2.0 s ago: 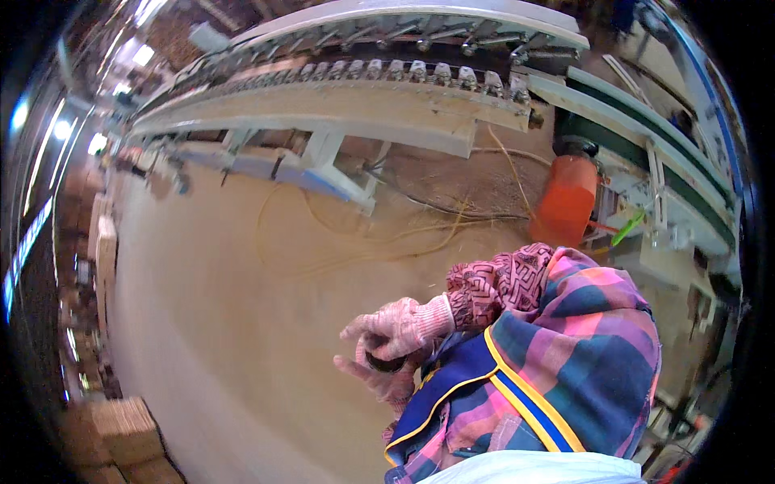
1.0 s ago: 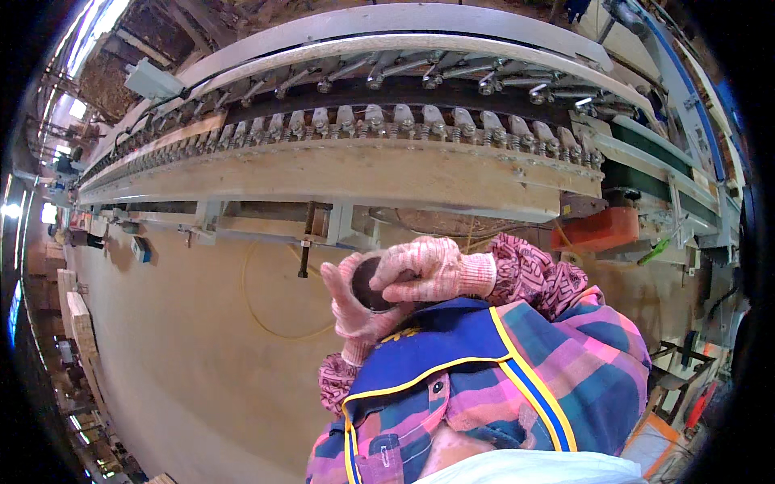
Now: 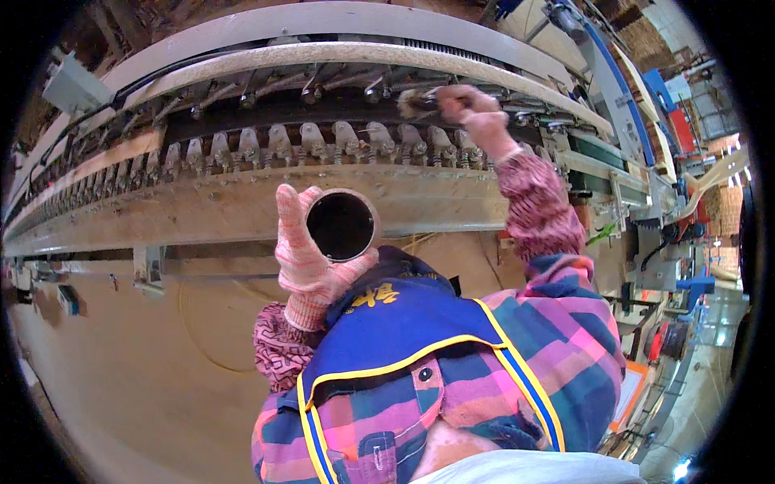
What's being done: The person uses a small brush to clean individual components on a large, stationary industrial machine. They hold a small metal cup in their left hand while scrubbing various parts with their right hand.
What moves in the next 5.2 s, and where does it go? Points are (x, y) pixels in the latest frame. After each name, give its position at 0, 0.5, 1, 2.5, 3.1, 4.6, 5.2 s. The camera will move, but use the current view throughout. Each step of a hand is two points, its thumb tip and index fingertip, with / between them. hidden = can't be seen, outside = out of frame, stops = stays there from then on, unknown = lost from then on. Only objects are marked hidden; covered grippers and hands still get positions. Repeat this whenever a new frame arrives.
small metal cup: (341, 225) (342, 226) (340, 228) (354, 219) (330, 267) (176, 238) (182, 235)
small brush with dark handle: (426, 103) (450, 98) (439, 100) (420, 144) hidden (340, 97) (354, 85)
left hand: (370, 255)/(279, 188) (369, 254)/(280, 190) (370, 252)/(282, 191) (379, 246)/(322, 185) (364, 293)/(312, 223) (196, 273)/(160, 205) (200, 273)/(166, 201)
right hand: (449, 102)/(444, 91) (447, 89)/(445, 78) (434, 85)/(431, 75) (495, 137)/(481, 123) (337, 273)/(329, 258) (346, 88)/(350, 82) (368, 77)/(374, 71)

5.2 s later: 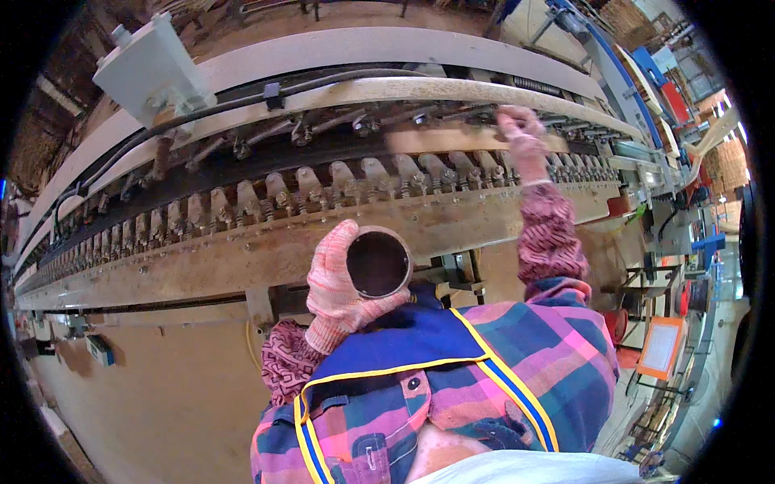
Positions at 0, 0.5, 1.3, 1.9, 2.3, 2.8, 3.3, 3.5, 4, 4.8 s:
small brush with dark handle: (487, 117) (494, 120) (485, 119) (470, 125) (476, 122) (478, 117) (471, 122) (464, 119) (408, 235) (377, 269)
left hand: (402, 298)/(352, 228) (397, 295)/(348, 228) (397, 290)/(347, 224) (401, 291)/(351, 226) (402, 288)/(354, 225) (403, 290)/(357, 228) (405, 288)/(358, 225) (406, 286)/(358, 224) (409, 292)/(335, 216) (407, 293)/(319, 219)
right hand: (501, 112)/(502, 106) (501, 107)/(502, 103) (494, 106)/(495, 101) (477, 126)/(477, 120) (477, 123)/(476, 115) (486, 120)/(485, 115) (474, 120)/(477, 115) (470, 117)/(473, 110) (485, 207)/(477, 196) (391, 260)/(382, 246)

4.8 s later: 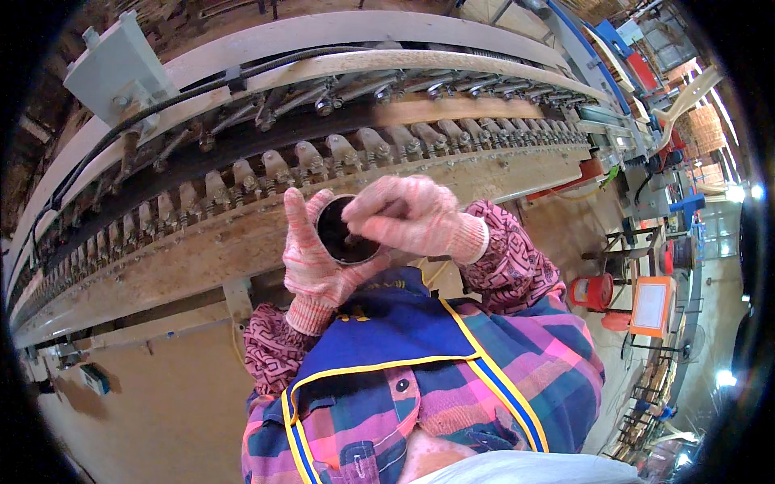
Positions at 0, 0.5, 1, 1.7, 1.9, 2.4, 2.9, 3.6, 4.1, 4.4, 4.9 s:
small metal cup: (345, 231) (369, 218) (357, 216) (355, 222) (358, 220) (361, 223) (359, 226) (358, 223) (358, 224) (360, 221) (304, 248)
small brush with dark handle: (352, 237) (384, 199) (445, 95) (438, 91) (417, 100) (453, 92) (445, 91) (434, 96) (441, 93) (428, 98) (248, 126)
left hand: (387, 264)/(288, 192) (389, 247)/(301, 169) (389, 249)/(293, 172) (385, 254)/(297, 177) (389, 258)/(300, 180) (391, 257)/(305, 179) (391, 254)/(305, 179) (390, 252)/(298, 181) (391, 255)/(298, 187) (389, 251)/(301, 184) (346, 270)/(250, 218)
right hand: (365, 226)/(355, 213) (448, 155)/(435, 144) (465, 77)/(466, 70) (448, 79)/(446, 74) (442, 90)/(442, 84) (459, 82)/(456, 77) (455, 78)/(455, 73) (445, 82)/(447, 77) (453, 80)/(453, 72) (442, 82)/(440, 76) (251, 111)/(250, 101)

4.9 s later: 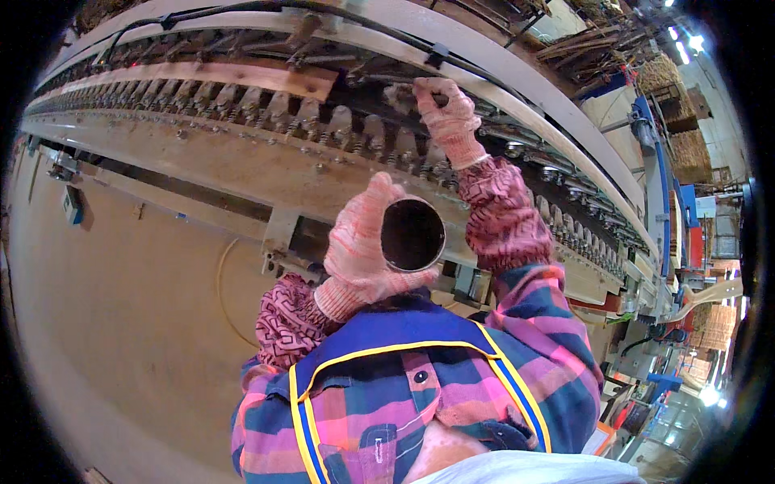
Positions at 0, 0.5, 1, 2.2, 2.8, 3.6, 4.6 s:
small metal cup: (412, 234) (259, 179) (251, 176) (274, 172) (280, 163) (271, 163) (274, 166)
small brush with dark handle: (409, 97) (430, 97) (418, 98) (293, 170) (437, 109) (406, 98) (429, 95)
left hand: (428, 272)/(384, 177) (298, 213)/(216, 136) (291, 202)/(206, 135) (299, 209)/(230, 106) (304, 207)/(232, 99) (300, 206)/(228, 103) (303, 204)/(237, 107)
right hand: (422, 87)/(424, 78) (435, 93)/(436, 86) (433, 83)/(433, 77) (353, 153)/(356, 143) (467, 105)/(466, 99) (419, 94)/(423, 87) (435, 90)/(440, 84)

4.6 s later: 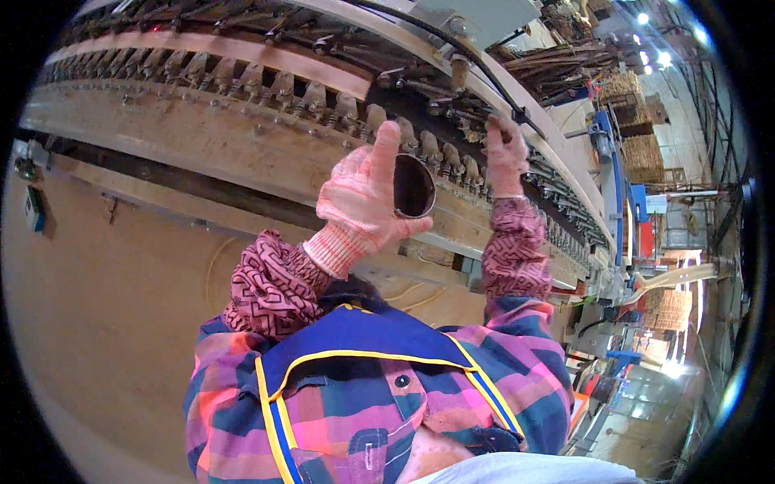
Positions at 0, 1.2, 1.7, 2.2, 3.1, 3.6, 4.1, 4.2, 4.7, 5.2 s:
small metal cup: (412, 186) (417, 191) (417, 190) (416, 190) (416, 191) (409, 191) (416, 190) (423, 202) (438, 207) (443, 213)
small brush with dark handle: (481, 128) (480, 141) (486, 139) (485, 132) (489, 137) (482, 130) (482, 168) (455, 189) (454, 210) (467, 202)
left hand: (420, 220)/(387, 122) (420, 226)/(387, 126) (422, 226)/(392, 130) (423, 230)/(394, 132) (421, 229)/(390, 130) (419, 226)/(385, 128) (421, 230)/(384, 126) (425, 233)/(395, 132) (431, 240)/(438, 146) (433, 232)/(443, 136)
right hand: (488, 125)/(491, 121) (488, 127)/(495, 123) (501, 129)/(502, 124) (498, 121)/(497, 119) (511, 132)/(512, 127) (500, 123)/(501, 118) (549, 182)/(541, 170) (516, 202)/(509, 189) (494, 202)/(481, 194) (513, 213)/(505, 199)

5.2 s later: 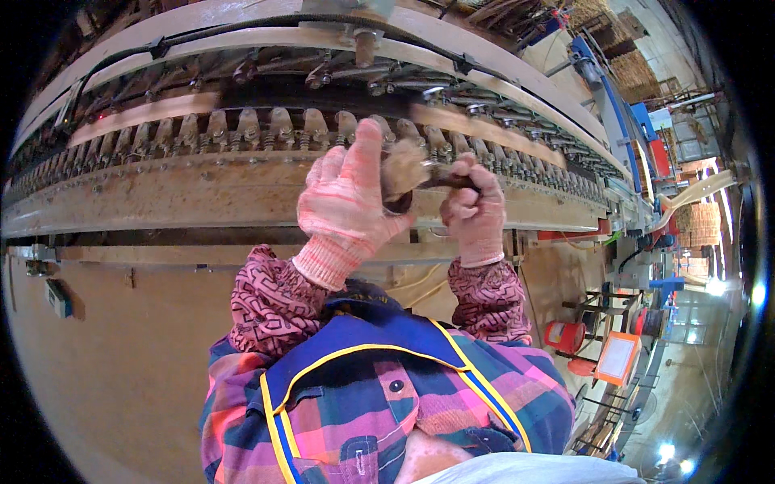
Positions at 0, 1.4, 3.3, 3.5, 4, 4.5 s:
small metal cup: (396, 197) hidden (206, 180) (204, 181) (209, 186) (208, 188)
small brush with dark handle: (430, 175) (419, 94) (235, 173) (259, 148) (337, 81) (338, 78)
left hand: (399, 218)/(363, 120) (398, 220)/(351, 135) (237, 216)/(154, 119) (237, 213)/(162, 116) (233, 225)/(175, 118) (233, 226)/(183, 118)
right hand: (484, 171)/(471, 160) (425, 77)/(424, 72) (277, 125)/(270, 127) (330, 111)/(326, 103) (338, 69)/(345, 62) (343, 61)/(349, 57)

